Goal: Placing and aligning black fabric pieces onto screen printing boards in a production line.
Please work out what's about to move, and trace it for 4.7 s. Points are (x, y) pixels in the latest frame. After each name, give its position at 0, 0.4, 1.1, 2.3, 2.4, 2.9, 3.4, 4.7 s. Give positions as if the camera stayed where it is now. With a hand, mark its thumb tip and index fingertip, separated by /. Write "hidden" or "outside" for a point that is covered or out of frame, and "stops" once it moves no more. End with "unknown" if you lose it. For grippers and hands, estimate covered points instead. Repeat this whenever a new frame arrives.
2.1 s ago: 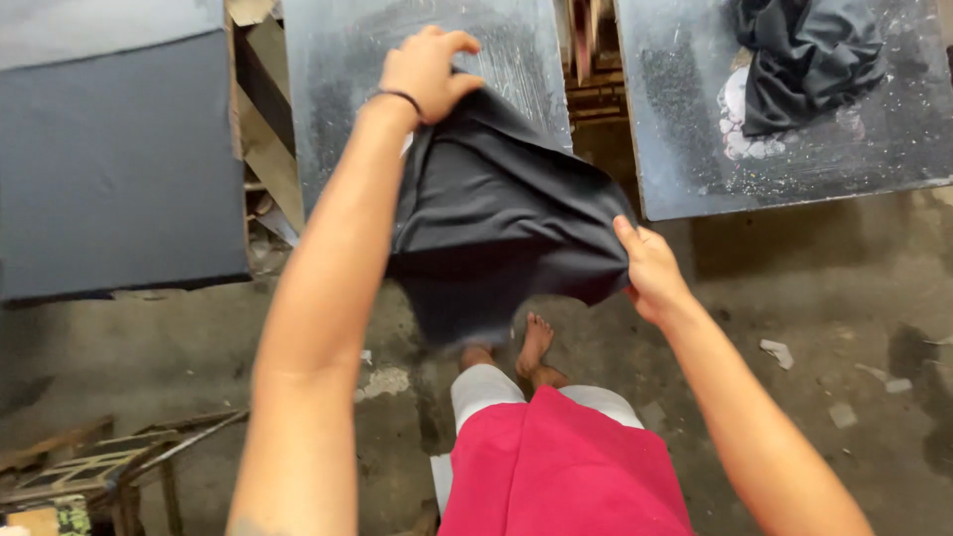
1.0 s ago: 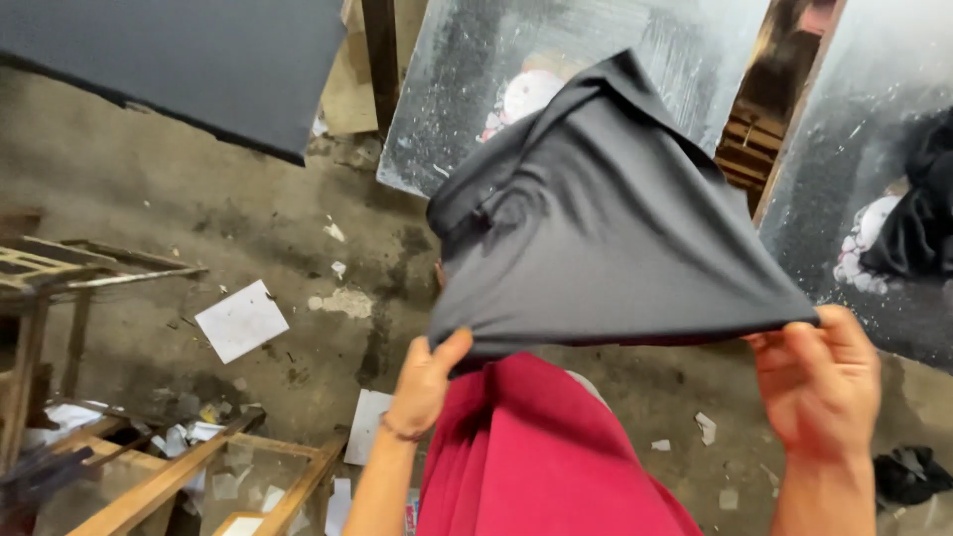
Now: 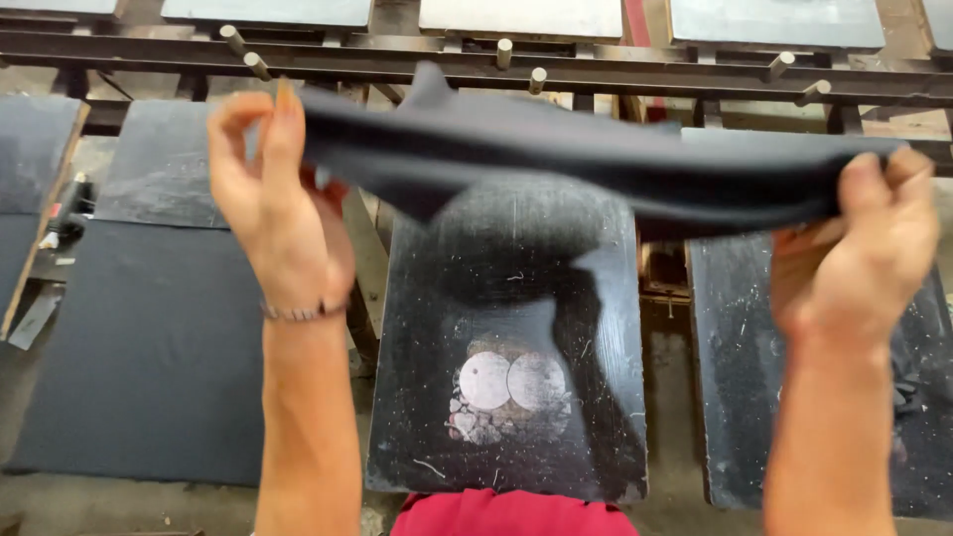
black fabric piece: (566, 156) (527, 212) (519, 289) (514, 359) (510, 351) (512, 364) (522, 357) (505, 313)
left hand: (297, 104)/(278, 129) (410, 283)/(389, 289) (377, 401)/(360, 413) (371, 505)/(354, 516) (363, 498)/(344, 507) (387, 272)/(373, 262) (403, 239)/(394, 251) (377, 208)/(374, 214)
right hand: (851, 171)/(865, 170) (653, 289)/(659, 287) (661, 393)/(662, 395) (657, 495)/(661, 492) (659, 493)/(663, 489) (656, 344)/(661, 338) (636, 243)/(643, 237) (659, 226)/(667, 218)

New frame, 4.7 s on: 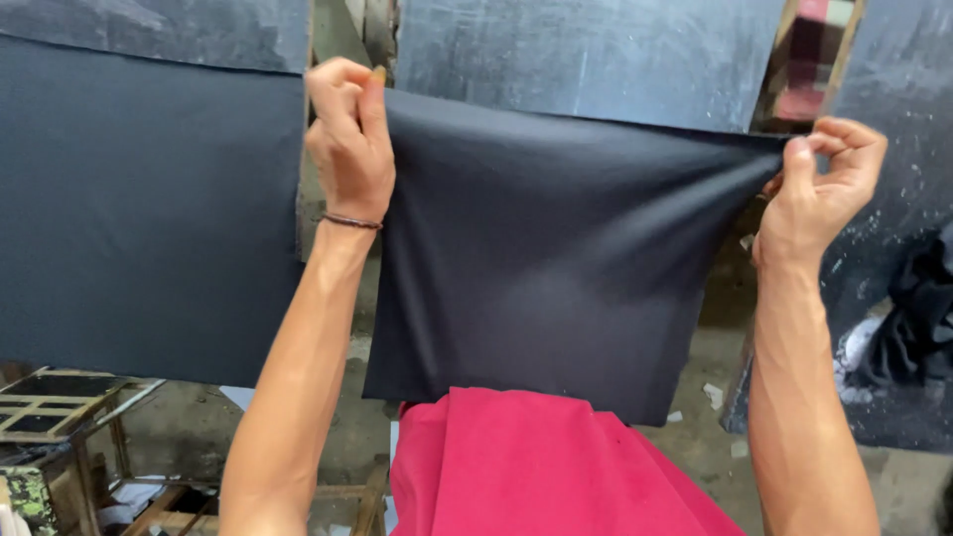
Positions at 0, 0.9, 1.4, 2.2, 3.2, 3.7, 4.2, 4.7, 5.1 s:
black fabric piece: (551, 253) (546, 262) (538, 282) (530, 290) stops
black fabric piece: (920, 320) (920, 320) (920, 320) (920, 320) (906, 318) outside outside outside outside
left hand: (371, 76)/(366, 84) (368, 204)/(366, 204) (369, 393)/(359, 389) (380, 377)/(367, 372) outside outside outside outside outside
right hand: (802, 142)/(823, 135) (728, 239)/(730, 234) (663, 419)/(678, 396) (719, 472)/(694, 474) outside outside outside outside outside

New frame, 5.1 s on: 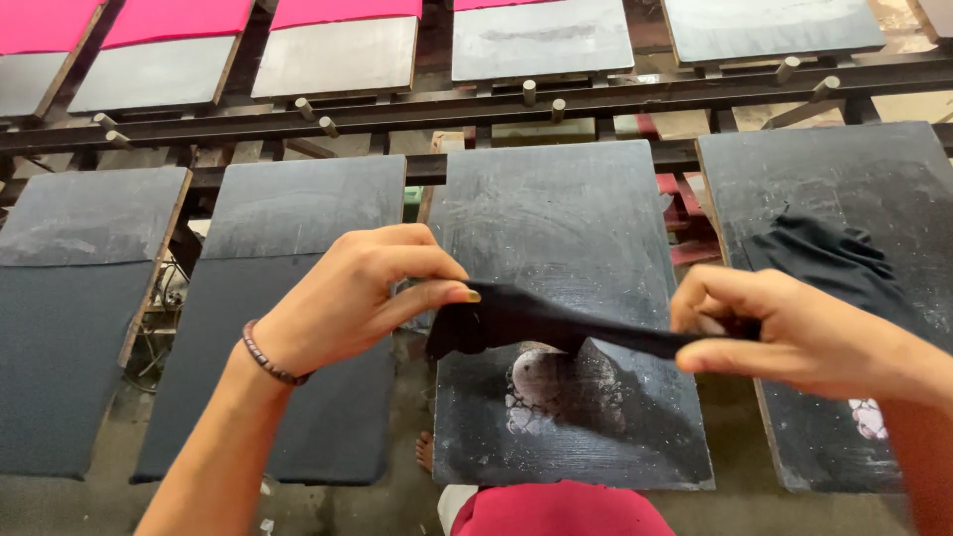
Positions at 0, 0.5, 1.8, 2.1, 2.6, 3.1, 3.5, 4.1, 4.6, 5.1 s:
black fabric piece: (551, 325) (634, 338) (562, 229) (561, 229) (560, 261) (560, 313) (565, 345) (564, 370) (563, 363) (562, 351)
left hand: (463, 291)/(456, 292) (410, 252)/(412, 267) (463, 312)/(462, 311) (452, 298)/(431, 301) (434, 363)/(410, 370) (426, 427)/(400, 432) (421, 457)/(395, 462) (413, 491)/(386, 496) (452, 488)/(441, 483) (464, 377)/(464, 390)
right hand: (684, 357)/(702, 350) (812, 277)/(807, 274) (694, 306)/(692, 297) (687, 300)/(699, 301) (703, 356)/(719, 353) (719, 419)/(736, 417) (734, 461)/(751, 458) (738, 505)/(754, 504) (702, 500)/(712, 496) (657, 421)/(653, 421)

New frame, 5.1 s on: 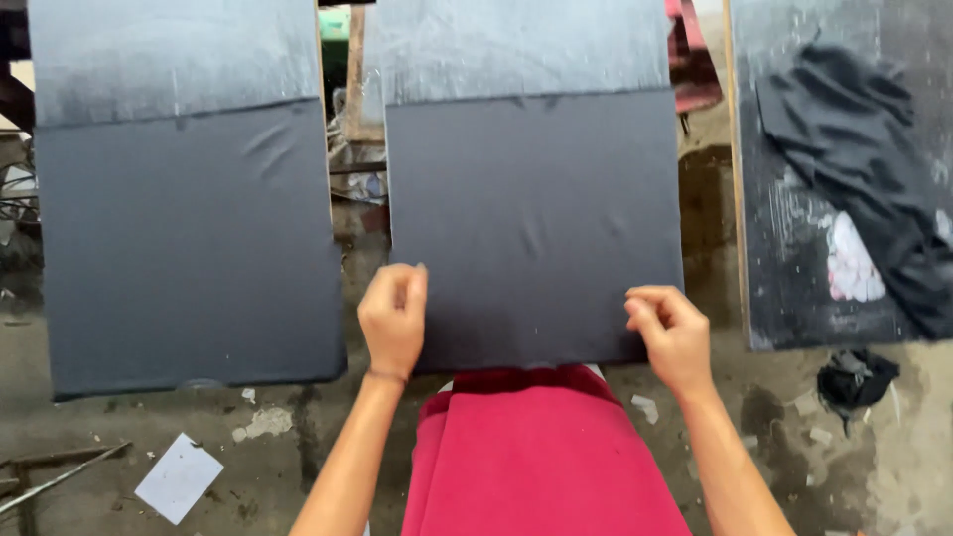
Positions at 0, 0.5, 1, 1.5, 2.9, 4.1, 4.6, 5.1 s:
black fabric piece: (533, 231) (541, 214) (543, 199) (546, 200) (551, 235) stops
black fabric piece: (864, 171) (864, 171) (864, 171) (864, 171) (864, 171) (814, 134) (940, 150) (952, 206)
left hand: (419, 267)/(421, 282) (395, 94)/(391, 101) (401, 77)/(398, 91) (390, 80)/(382, 93) (571, 395)/(577, 356) (792, 167)/(820, 135) outside outside
right hand: (632, 299)/(628, 299) (678, 86)/(693, 65) (681, 69)/(694, 54) (687, 64)/(700, 48) (601, 340)/(621, 298) (903, 272)/(941, 254) outside outside

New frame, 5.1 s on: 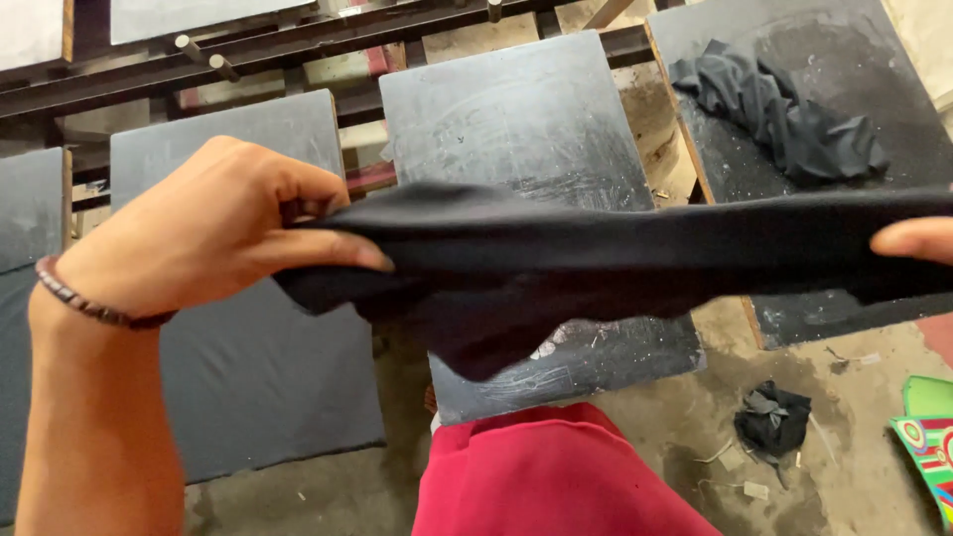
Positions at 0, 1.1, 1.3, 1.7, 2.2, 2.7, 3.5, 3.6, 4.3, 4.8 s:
black fabric piece: (581, 268) (522, 137) (517, 135) (522, 154) (533, 215) (547, 260) (548, 273) (547, 277) (547, 268) (550, 265)
left hand: (377, 252)/(278, 234) (421, 243)/(413, 226) (417, 234)/(409, 238) (417, 281)/(388, 289) (413, 355)/(387, 363) (425, 418)/(396, 424) (470, 424)/(453, 414) (513, 424)/(498, 395) (417, 235)/(411, 235) (415, 177)/(410, 182)
right hand: (876, 213)/(887, 233) (661, 187)/(650, 177) (651, 185)/(645, 186) (661, 213)/(677, 202) (697, 289)/(711, 278) (729, 354)/(744, 343) (692, 369)/(701, 354) (647, 378)/(652, 351) (674, 239)/(675, 231) (640, 131)/(645, 115)

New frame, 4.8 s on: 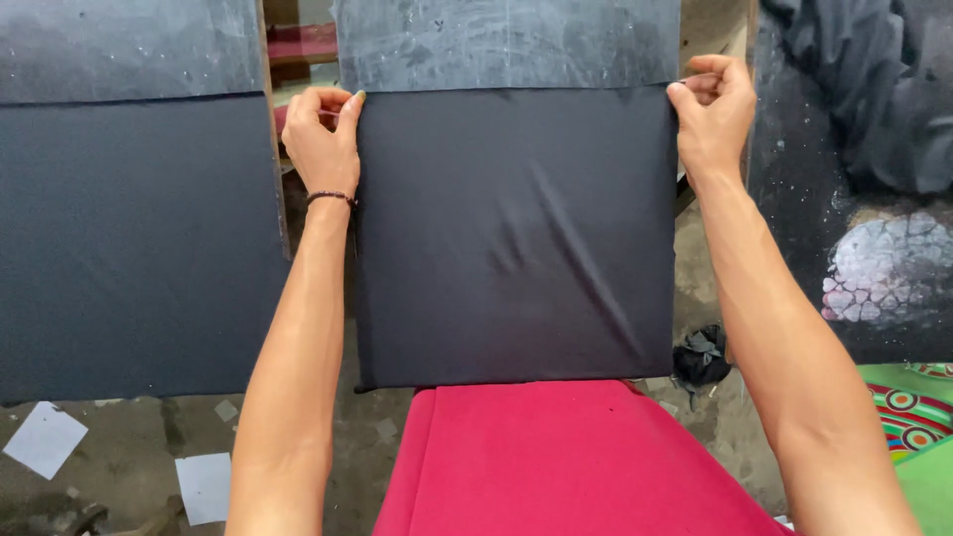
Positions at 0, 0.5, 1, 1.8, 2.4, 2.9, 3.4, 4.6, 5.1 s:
black fabric piece: (879, 89) (879, 89) (879, 89) (879, 89) (879, 89) (814, 67) outside outside outside
left hand: (356, 93)/(348, 100) (336, 66)/(330, 82) (312, 90)/(309, 109) (461, 358)/(436, 329) (525, 390)/(532, 393) outside/(945, 182) outside outside outside
right hand: (678, 84)/(693, 63) (702, 59)/(720, 40) (695, 72)/(707, 55) (660, 312)/(655, 302) (808, 333)/(796, 335) outside outside unknown

